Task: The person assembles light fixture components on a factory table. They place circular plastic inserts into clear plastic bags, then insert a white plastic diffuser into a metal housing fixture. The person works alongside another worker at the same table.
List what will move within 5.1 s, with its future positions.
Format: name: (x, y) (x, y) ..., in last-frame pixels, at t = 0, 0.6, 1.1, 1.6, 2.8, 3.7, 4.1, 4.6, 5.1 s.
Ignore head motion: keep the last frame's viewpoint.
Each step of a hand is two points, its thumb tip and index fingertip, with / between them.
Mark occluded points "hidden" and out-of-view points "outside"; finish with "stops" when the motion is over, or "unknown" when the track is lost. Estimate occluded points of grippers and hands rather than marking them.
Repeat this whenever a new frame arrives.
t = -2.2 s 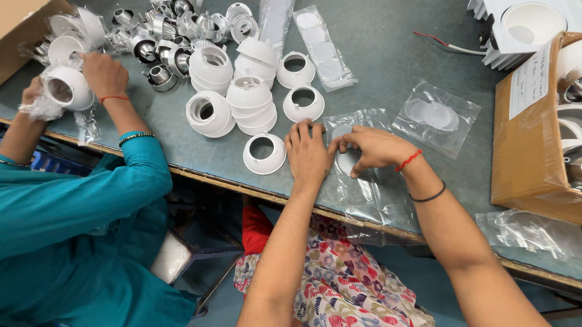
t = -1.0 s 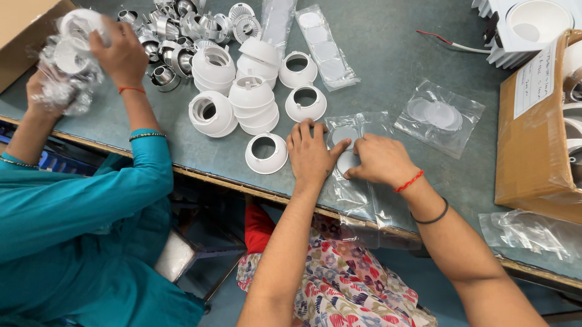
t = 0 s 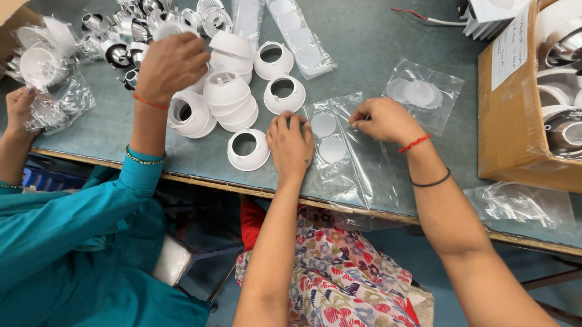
long clear plastic bag: (350, 159) (352, 164) (345, 163) (340, 156) (348, 152) (348, 153) (343, 147) (337, 149) (341, 129)
frosted diffuser disc: (324, 124) (325, 127) (324, 127) (318, 124) (324, 122) (325, 113) (350, 89) hidden hidden
frosted diffuser disc: (332, 150) (332, 150) (332, 150) hidden hidden hidden (322, 140) (319, 141) (314, 134)
left hand: (309, 125)/(301, 119) (313, 126)/(308, 121) (310, 122)/(302, 116) (300, 115)/(298, 114) (311, 123)/(307, 118) (309, 118)/(305, 113) (293, 112)/(288, 109) (306, 117)/(293, 116) (297, 116)/(295, 120)
right hand: (353, 126)/(351, 120) (333, 136)/(340, 122) (319, 138)/(321, 118) (312, 141)/(318, 119) (317, 134)/(322, 107) (323, 123)/(323, 104) (354, 89)/(357, 76) (328, 128)/(328, 119) (314, 151)/(324, 142)

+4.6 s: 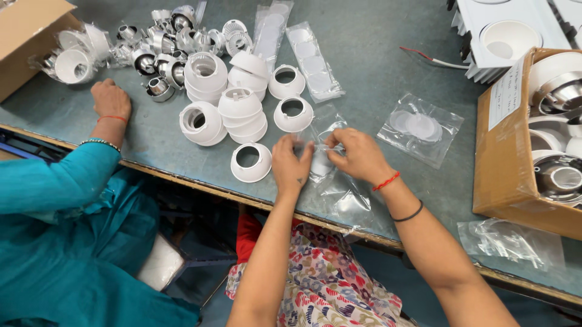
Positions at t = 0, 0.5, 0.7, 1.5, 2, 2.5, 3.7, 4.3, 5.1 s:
long clear plastic bag: (338, 173) (344, 154) (342, 147) (342, 154) (323, 157) (318, 154) (308, 167) (357, 169) (160, 106)
crumpled clear plastic bags: (511, 243) (511, 243) (511, 243) (511, 243) (511, 243) (511, 243) (366, 179) (360, 176) (173, 113)
frosted diffuser disc: (321, 163) (317, 156) (315, 154) (318, 154) (339, 127) (427, 107) hidden hidden hidden
left hand: (311, 139)/(298, 138) (302, 138)/(299, 141) (304, 139)/(303, 141) (309, 142)/(308, 144) (289, 137)/(290, 140) (283, 143)/(285, 144) (302, 170)/(308, 155) (373, 190)/(360, 162) unknown
right hand: (330, 152)/(331, 144) (315, 172)/(326, 164) (317, 171)/(327, 164) (317, 168)/(319, 141) (337, 139)/(339, 114) (407, 108)/(436, 89) (367, 178)/(383, 165) (390, 167)/(396, 154) (374, 160)/(373, 151)

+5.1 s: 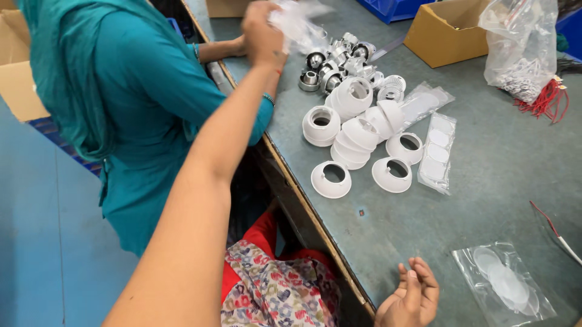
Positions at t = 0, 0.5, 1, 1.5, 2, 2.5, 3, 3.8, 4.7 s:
long clear plastic bag: (298, 96) (257, 29) (254, 55) (243, 79) (189, 52) hidden hidden hidden hidden
crumpled clear plastic bags: (302, 109) (257, 29) (255, 54) (243, 79) (189, 52) hidden hidden hidden hidden
white cone housing: (331, 179) (331, 179) (331, 179) (331, 179) (331, 179) (331, 179) (308, 178) (349, 200) (366, 191)
white cone housing: (392, 174) (392, 174) (392, 174) (392, 174) (392, 174) (392, 174) (361, 179) (388, 217) (407, 256)
right hand: (412, 275)/(418, 268) (406, 282)/(413, 274) (406, 274)/(413, 266) (402, 274)/(410, 266) (386, 263)/(389, 257) (318, 198)/(352, 156) (297, 190)/(319, 153) (336, 225)/(359, 210) (501, 292)/(533, 288)

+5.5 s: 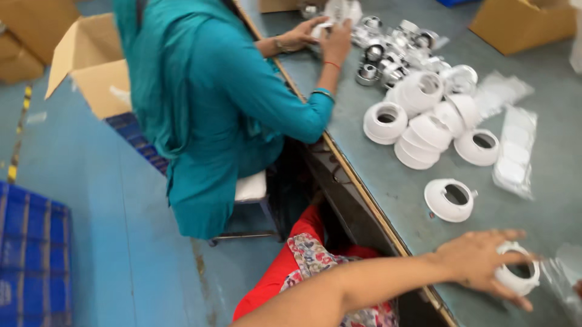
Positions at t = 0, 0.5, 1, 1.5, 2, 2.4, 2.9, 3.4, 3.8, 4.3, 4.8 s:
frosted diffuser disc: outside (561, 252) (557, 253) (546, 253) (537, 256) (504, 262) (484, 274) (482, 274) (480, 274) (488, 275) (537, 280)
white cone housing: (517, 269) (495, 272) (496, 273) (493, 274) (491, 274) (483, 277) (485, 276) (484, 276) (484, 277) (485, 280) (528, 276)
left hand: (525, 309)/(537, 262) (514, 299)/(529, 248) (512, 304)/(520, 244) (508, 305)/(515, 244) (500, 305)/(505, 247) (478, 308)/(489, 242) (475, 308)/(490, 239) (475, 308)/(491, 240) (472, 308)/(489, 242) (477, 302)/(487, 282) (475, 240)/(468, 195)
right hand: (559, 265)/(570, 257) (551, 238)/(560, 232) (557, 243)/(569, 235) (566, 255)/(564, 252) (564, 272)/(558, 269) (520, 281)/(521, 278) (500, 284)/(499, 279) (498, 285)/(497, 281) (488, 281)/(499, 287) outside outside

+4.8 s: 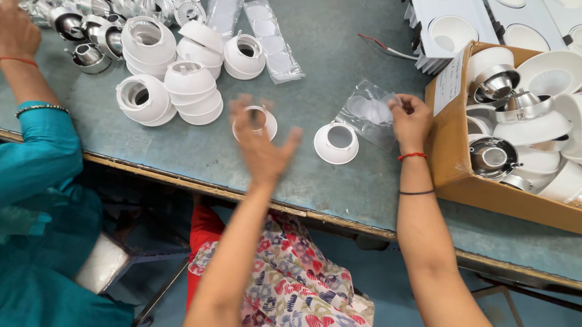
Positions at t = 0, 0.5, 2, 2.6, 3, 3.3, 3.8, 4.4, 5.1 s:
frosted diffuser disc: (386, 108) (323, 138) (300, 160) (300, 161) (312, 148) (320, 137) (315, 146) (321, 157) (305, 173)
white cone housing: (255, 124) (297, 163) (299, 163) (299, 166) (309, 153) (317, 143) (312, 152) (317, 163) (300, 175)
left hand: (299, 131)/(264, 103) (313, 183)/(280, 131) (317, 188)/(286, 138) (316, 188)/(293, 139) (324, 176)/(309, 138) (329, 168)/(314, 129) (324, 174)/(311, 143) (321, 188)/(314, 166) (309, 201)/(290, 178)
right hand: (388, 93)/(394, 88) (332, 139)/(330, 124) (313, 168)/(308, 163) (323, 166)/(308, 159) (327, 150)/(321, 129) (334, 140)/(329, 120) (330, 151)/(323, 132) (335, 165)/(325, 145) (316, 170)/(310, 148)

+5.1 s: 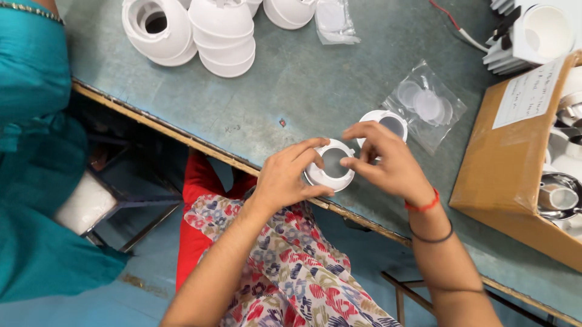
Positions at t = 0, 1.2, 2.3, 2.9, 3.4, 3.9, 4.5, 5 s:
frosted diffuser disc: (335, 163) (335, 161) hidden (339, 160) (325, 160) (324, 164) (343, 181) hidden
white cone housing: (330, 165) (331, 164) hidden (334, 163) (322, 164) (324, 168) (340, 185) (338, 181)
chrome reflector: outside outside outside (322, 102) (403, 182) (392, 201) (389, 186) (354, 180)
chrome reflector: outside outside outside (310, 75) (316, 68) stops
left hand: (332, 192)/(317, 165) (326, 191)/(325, 166) outside (321, 189)/(319, 167) (325, 186)/(313, 148) (338, 193)/(311, 139) (340, 211)/(343, 156) (338, 207)/(345, 148)
right hand: (348, 163)/(346, 138) (353, 197)/(340, 170) outside (330, 92)/(327, 75) (409, 189)/(412, 166) (382, 220)/(413, 201) (371, 201)/(402, 167) (340, 199)/(361, 158)

